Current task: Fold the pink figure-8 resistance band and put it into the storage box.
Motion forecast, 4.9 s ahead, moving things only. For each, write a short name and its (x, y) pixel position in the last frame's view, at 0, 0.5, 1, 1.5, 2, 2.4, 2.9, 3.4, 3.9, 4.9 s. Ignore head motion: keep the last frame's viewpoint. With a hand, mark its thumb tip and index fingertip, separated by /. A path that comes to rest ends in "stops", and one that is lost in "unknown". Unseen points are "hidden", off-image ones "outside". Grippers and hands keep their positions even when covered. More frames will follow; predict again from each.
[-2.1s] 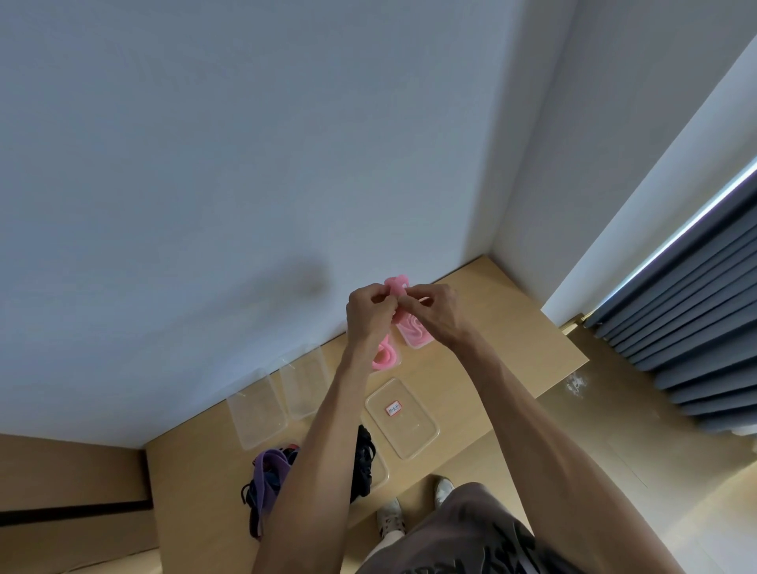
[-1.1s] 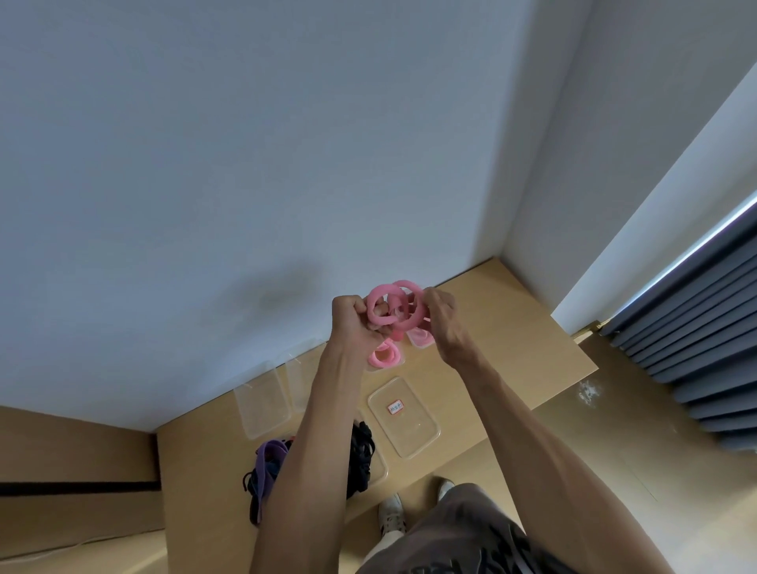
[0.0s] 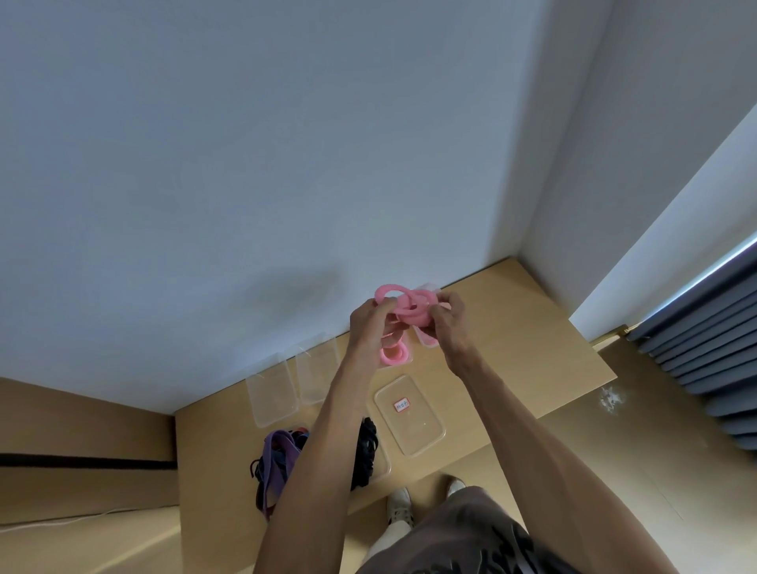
pink figure-8 resistance band: (409, 308) (401, 337) (381, 337) (383, 326) (376, 319) (380, 327) (382, 329) (386, 330) stops
left hand: (397, 309)/(398, 307) (393, 342)/(396, 333) (375, 340)/(367, 328) (378, 333)/(378, 316) (369, 320)/(370, 308) (375, 332)/(373, 319) (375, 327)/(376, 323) (379, 331)/(380, 330) (382, 325)/(385, 322) (387, 334)/(388, 327)
right hand: (431, 309)/(428, 303) (402, 340)/(403, 328) (390, 337)/(397, 332) (396, 333)/(395, 313) (393, 323)/(382, 306) (397, 342)/(389, 327) (398, 349)/(391, 330) (399, 361)/(396, 334) (398, 349)/(392, 323) (400, 347)/(398, 332)

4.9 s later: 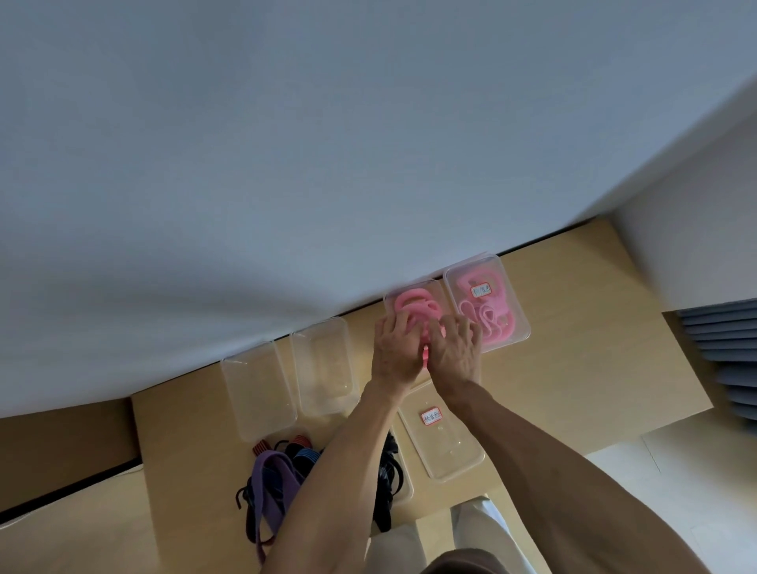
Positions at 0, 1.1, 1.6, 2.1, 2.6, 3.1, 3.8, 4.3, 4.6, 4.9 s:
pink figure-8 resistance band: (418, 314) (419, 324) (420, 325) (421, 316) (417, 324) (419, 324) (420, 336) stops
left hand: (421, 333)/(422, 320) (410, 328)/(400, 340) (408, 343)/(414, 322) (418, 311)/(408, 307) (406, 308)/(397, 302) (402, 315)/(402, 303) (411, 324)/(417, 318) (380, 349)/(387, 346) (402, 419)/(404, 410) (406, 418)/(412, 420)
right hand: (437, 349)/(435, 326) (437, 334)/(438, 337) (439, 344)/(432, 340) (443, 326)/(437, 299) (447, 344)/(437, 344) (432, 367)/(431, 347) (435, 367)/(435, 361) (471, 388)/(467, 374) (469, 422)/(466, 406) (478, 431)/(472, 423)

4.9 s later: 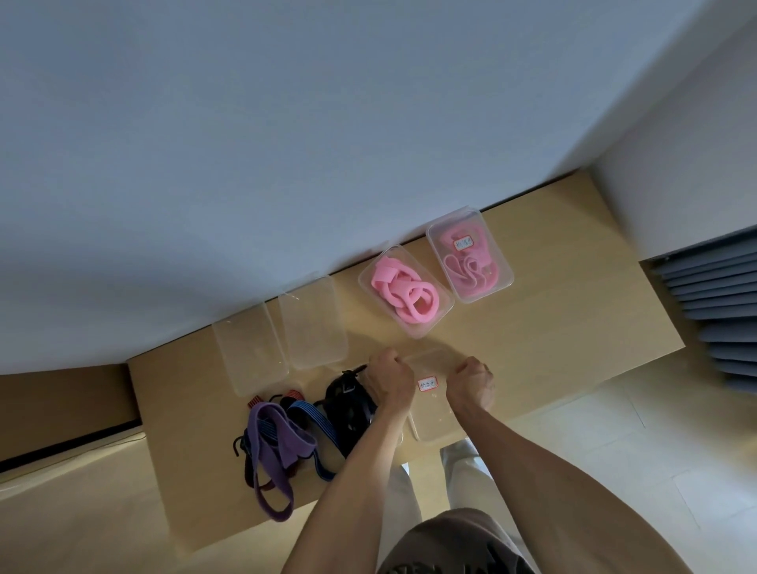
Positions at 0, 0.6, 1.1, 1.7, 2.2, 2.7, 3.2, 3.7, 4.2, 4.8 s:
pink figure-8 resistance band: (406, 290) (406, 290) (401, 308) (402, 311) (400, 315) stops
clear plastic storage box: (406, 291) (406, 291) (401, 311) (403, 314) (402, 320) (400, 320) (400, 315) (398, 319) stops
clear plastic lid with label: (432, 394) (406, 294) (401, 310) (402, 313) (401, 318) stops
left hand: (393, 368)/(400, 370) (366, 283)/(365, 270) (364, 296)/(372, 293) (369, 301)/(372, 302) (358, 293)/(363, 287) (358, 298)/(364, 292) (358, 286)/(362, 286) (357, 285)/(364, 289) (356, 281)/(360, 286) (361, 292)/(364, 294)
right hand: (463, 378)/(457, 372) (445, 266)/(434, 263) (435, 296)/(431, 291) (434, 295)/(430, 284) (420, 273)/(421, 273) (411, 271)/(412, 278) (411, 266)/(404, 268) (415, 270)/(408, 274) (415, 268)/(413, 277) (412, 273)/(409, 280)

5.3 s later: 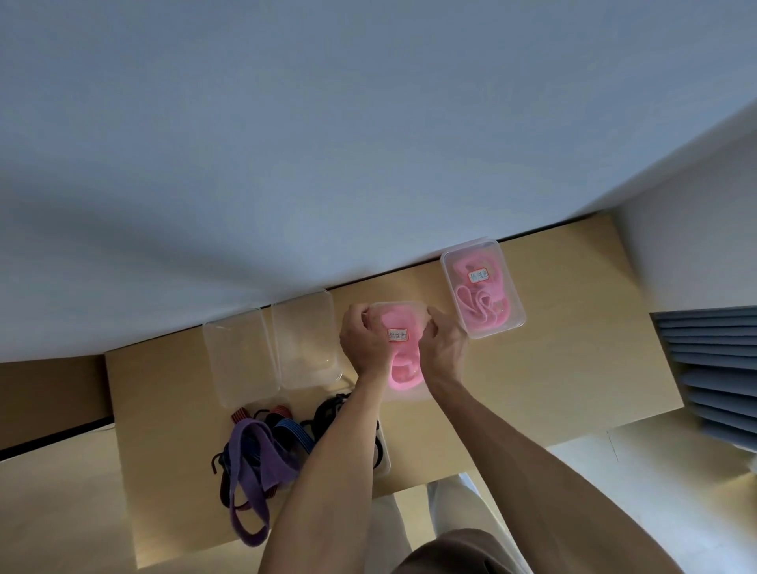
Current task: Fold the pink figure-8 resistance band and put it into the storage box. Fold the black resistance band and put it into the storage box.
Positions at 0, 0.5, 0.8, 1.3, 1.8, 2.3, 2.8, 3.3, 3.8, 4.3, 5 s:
pink figure-8 resistance band: (402, 348) (398, 350) (397, 353) (400, 347) (402, 339) (404, 329) (413, 318) (422, 304) stops
clear plastic storage box: (402, 350) (398, 352) (397, 356) (400, 350) (401, 343) (404, 330) (411, 318) (420, 304) stops
clear plastic lid with label: (401, 348) (397, 350) (397, 353) (400, 347) (401, 341) (404, 327) (411, 315) (420, 301) stops
black resistance band: (332, 417) (332, 417) (332, 417) (332, 417) (332, 417) (332, 417) (332, 417) (332, 417) (332, 417) (338, 441) (328, 463)
left hand: (369, 313)/(374, 318) (367, 323)/(368, 329) (385, 333)/(384, 332) (384, 346)/(382, 361) (385, 333)/(376, 322) (386, 302)/(389, 296) (423, 366)/(399, 307) (444, 337)/(408, 293) (325, 408)/(330, 405) (322, 429)/(324, 431) (330, 418)/(333, 433)
right hand: (438, 328)/(428, 322) (429, 331)/(430, 337) (438, 344)/(427, 327) (438, 364)/(433, 347) (432, 344)/(429, 316) (420, 325)/(421, 304) (464, 339)/(461, 298) (448, 341)/(450, 316) (396, 409)/(389, 387) (361, 440)/(359, 429) (338, 470)/(326, 459)

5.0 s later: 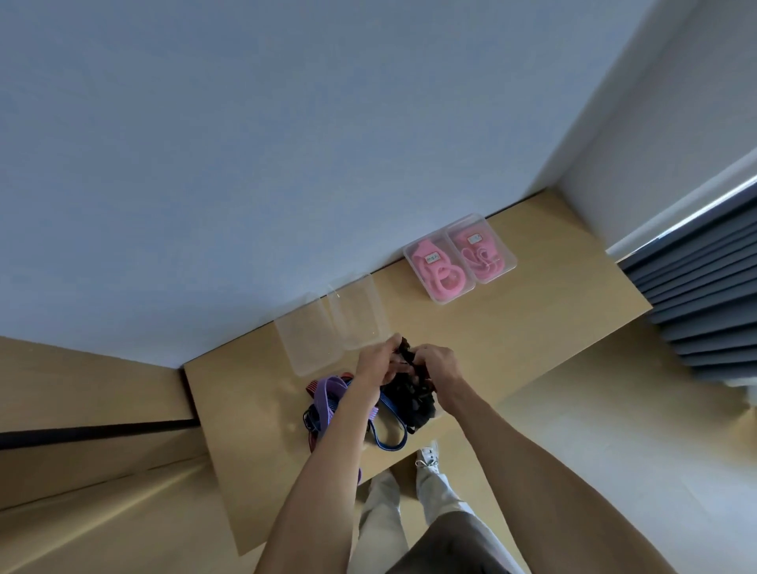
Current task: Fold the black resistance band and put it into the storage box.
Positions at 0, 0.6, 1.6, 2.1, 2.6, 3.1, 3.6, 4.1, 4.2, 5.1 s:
black resistance band: (407, 373) (406, 377) (379, 367) (405, 380) (383, 392) (373, 394) (379, 377) (374, 343) (381, 330) (477, 307)
blue striped elastic strap: (390, 426) (390, 426) (390, 426) (390, 426) (375, 385) (364, 354) (366, 373) (365, 356) stops
left hand: (399, 341)/(404, 353) (400, 327)/(399, 337) (358, 362)/(375, 372) (372, 336)/(371, 337) (363, 336)/(383, 347) (347, 382)/(350, 344) (372, 357)/(368, 380) (386, 282)/(390, 294) (397, 281)/(397, 279) (352, 208)/(362, 195)
right hand: (417, 368)/(406, 364) (426, 333)/(412, 350) (391, 293)/(363, 283) (428, 307)/(415, 311) (359, 340)/(369, 349) (392, 387)/(389, 378) (397, 361)/(396, 363) (394, 335)/(386, 333) (395, 332)/(383, 327) (405, 270)/(388, 252)

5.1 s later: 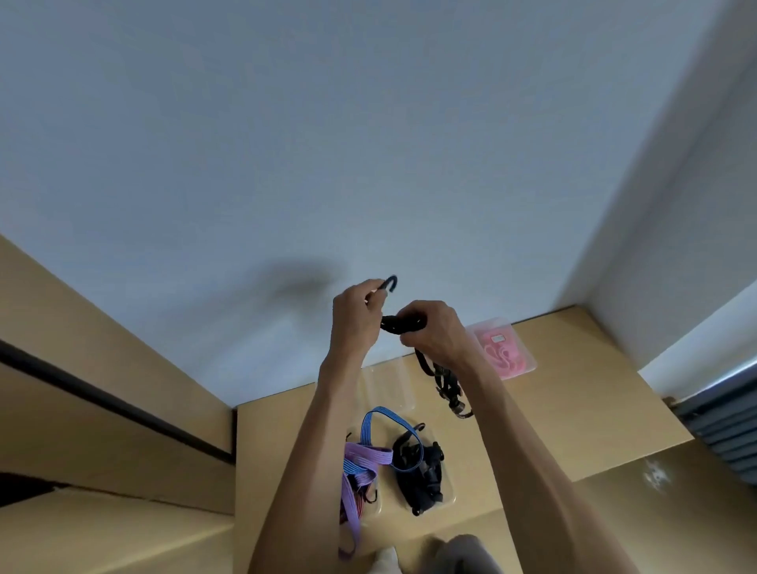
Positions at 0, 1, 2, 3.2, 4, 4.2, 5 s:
black resistance band: (426, 349) (381, 332) (386, 325) (382, 328) (384, 307) (383, 318) (385, 315)
left hand: (377, 291)/(387, 284) (375, 301)/(381, 300) (360, 319)/(368, 300) (361, 333)/(370, 328) (366, 307)/(370, 300) (369, 319)/(379, 308) (374, 315)/(383, 310)
right hand: (408, 338)/(398, 324) (396, 294)/(374, 298) (380, 297)/(385, 312) (394, 316)/(387, 301) (384, 341)/(392, 335) (399, 329)/(396, 322) (410, 292)/(404, 293)

